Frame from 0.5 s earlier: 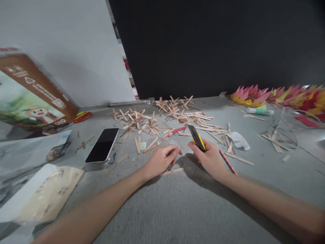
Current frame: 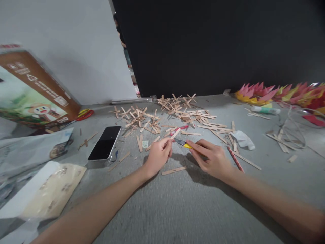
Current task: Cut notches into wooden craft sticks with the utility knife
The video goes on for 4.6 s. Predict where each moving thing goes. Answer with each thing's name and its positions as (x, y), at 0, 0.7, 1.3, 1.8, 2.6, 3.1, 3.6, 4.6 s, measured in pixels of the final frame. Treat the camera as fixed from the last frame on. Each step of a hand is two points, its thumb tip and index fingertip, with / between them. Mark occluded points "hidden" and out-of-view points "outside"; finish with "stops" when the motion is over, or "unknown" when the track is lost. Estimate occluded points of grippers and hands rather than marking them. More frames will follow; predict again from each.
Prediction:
yellow and black utility knife: (188, 146) (188, 146) (188, 146) (188, 145) (191, 145) (194, 140) (189, 146) (187, 145)
right hand: (193, 151)/(185, 142) (193, 151)/(185, 143) (193, 150)/(185, 143) (194, 148)/(187, 142) (196, 148)/(190, 141) (199, 145)/(192, 136) (195, 150)/(188, 142) (194, 150)/(187, 142)

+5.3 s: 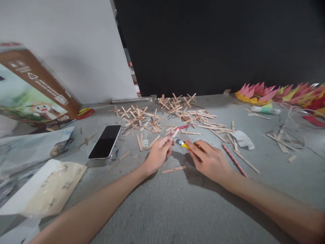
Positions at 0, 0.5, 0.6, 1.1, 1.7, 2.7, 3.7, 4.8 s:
yellow and black utility knife: (186, 146) (186, 145) (192, 138) (197, 145) (194, 144) (191, 148) (186, 149) (183, 152)
wooden craft stick: (174, 136) (173, 135) (175, 137) (179, 145) (181, 147) (166, 135) (170, 136) (167, 137)
left hand: (173, 139)/(173, 147) (173, 139)/(172, 147) (173, 141)/(173, 148) (178, 148)/(179, 154) (177, 150)/(180, 155) (172, 136)/(170, 141) (176, 141)/(173, 141) (176, 141)/(172, 140)
right hand: (192, 152)/(186, 142) (193, 150)/(187, 139) (195, 146)/(190, 135) (191, 147)/(193, 144) (186, 145)/(189, 149) (191, 154)/(185, 143) (190, 156)/(181, 144) (184, 153)/(179, 148)

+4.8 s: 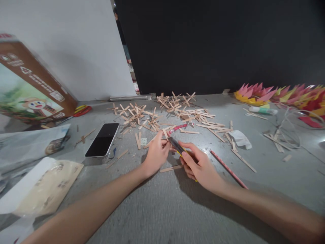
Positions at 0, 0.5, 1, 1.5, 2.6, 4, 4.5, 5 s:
left hand: (175, 140)/(171, 138) (173, 139)/(168, 137) (173, 140)/(169, 139) (174, 140)/(171, 138) (173, 138)/(167, 141) stops

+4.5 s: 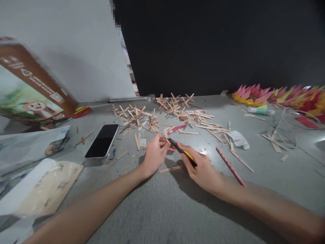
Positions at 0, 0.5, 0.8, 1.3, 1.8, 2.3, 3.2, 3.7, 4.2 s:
right hand: (184, 157)/(177, 146) (184, 150)/(177, 144) (184, 154)/(179, 144) (184, 157)/(176, 145) (182, 153)/(177, 146) (184, 155)/(178, 145) (182, 156)/(176, 146) (181, 154)/(177, 146) (188, 160)/(184, 144)

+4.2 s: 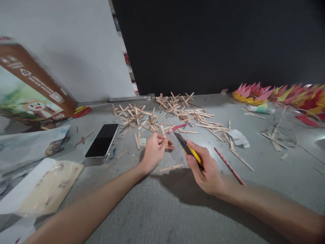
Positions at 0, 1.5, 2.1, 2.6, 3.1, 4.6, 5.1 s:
yellow and black utility knife: (190, 148) (181, 151) stops
wooden craft stick: (171, 167) (171, 167) (171, 167) (171, 167) (171, 167) (168, 169) (171, 159)
left hand: (171, 136)/(163, 140) (172, 138)/(165, 141) (172, 137)/(164, 142) (171, 139)/(164, 142) (171, 137)/(164, 140) (164, 132)/(164, 135) (170, 138)/(167, 136)
right hand: (188, 158)/(183, 143) (183, 152)/(177, 144) (184, 157)/(176, 143) (181, 156)/(175, 146) (183, 154)/(178, 144) (172, 169)/(170, 164) (177, 160)/(175, 161)

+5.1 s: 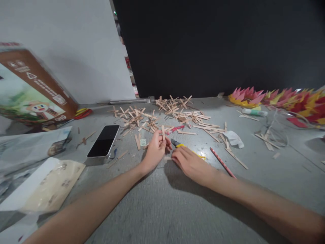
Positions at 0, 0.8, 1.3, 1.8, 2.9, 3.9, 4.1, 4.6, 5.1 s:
wooden craft stick: (164, 134) (172, 138) (175, 141) (175, 141) (176, 140) (176, 142) (176, 140) (177, 143) (178, 144)
wooden craft stick: (170, 158) (176, 144) (178, 144) stops
left hand: (169, 138)/(167, 137) (176, 144)/(178, 141) (175, 148)/(180, 139) (174, 150)/(179, 142) (174, 148)/(180, 142) (174, 151)/(179, 142) (174, 148)/(178, 141) (173, 151)/(179, 142) (173, 153)/(180, 143)
right hand: (175, 159)/(173, 160) (182, 146)/(180, 149) (180, 148)/(183, 157) (181, 149)/(183, 158) (181, 150)/(180, 154) (181, 151)/(180, 157) (181, 150)/(184, 158) (182, 152)/(180, 156) (182, 153)/(177, 153)

